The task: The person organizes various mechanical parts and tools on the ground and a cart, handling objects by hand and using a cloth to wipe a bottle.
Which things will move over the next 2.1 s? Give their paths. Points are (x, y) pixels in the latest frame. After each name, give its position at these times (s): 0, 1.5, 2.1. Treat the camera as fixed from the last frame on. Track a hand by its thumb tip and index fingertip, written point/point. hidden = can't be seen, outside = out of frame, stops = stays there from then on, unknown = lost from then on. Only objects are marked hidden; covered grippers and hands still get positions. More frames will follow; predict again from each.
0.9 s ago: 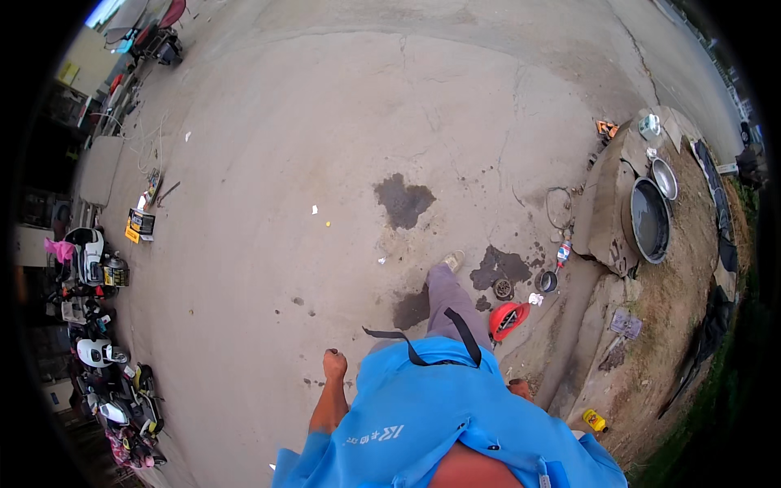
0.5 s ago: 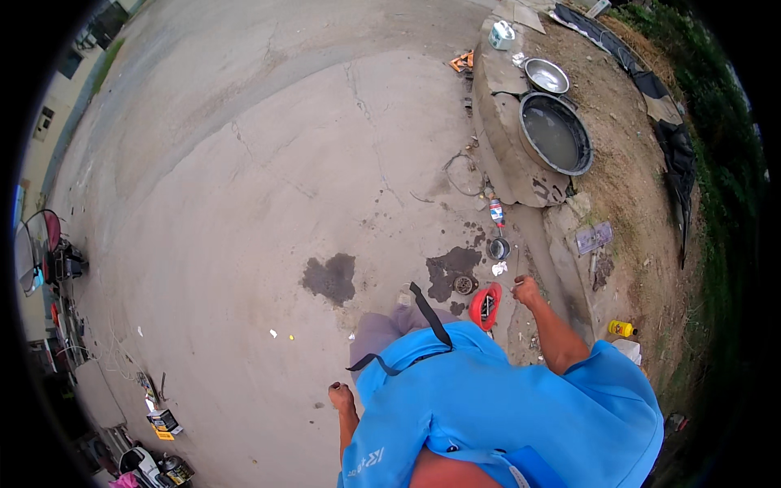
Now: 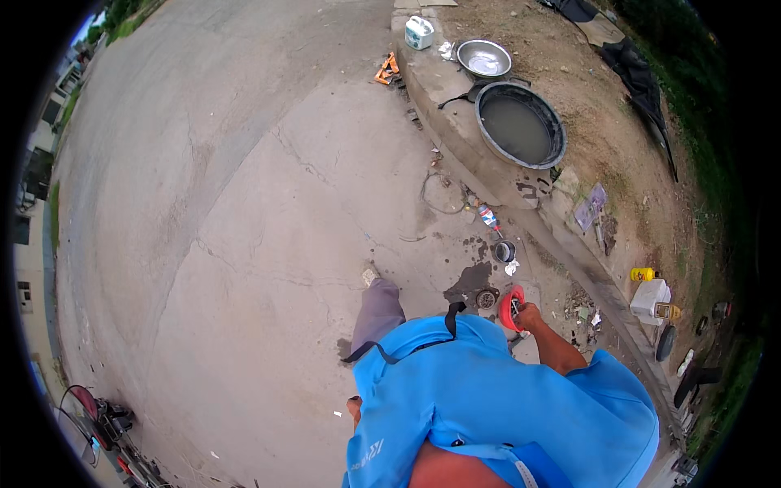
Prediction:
small dark metal part: hidden (234, 294) (268, 147)
left hand: (351, 396)/(347, 394) (243, 294)/(241, 298) (275, 152)/(275, 155)
right hand: (515, 319)/(517, 311) (459, 140)/(465, 139) (403, 282)/(401, 287)

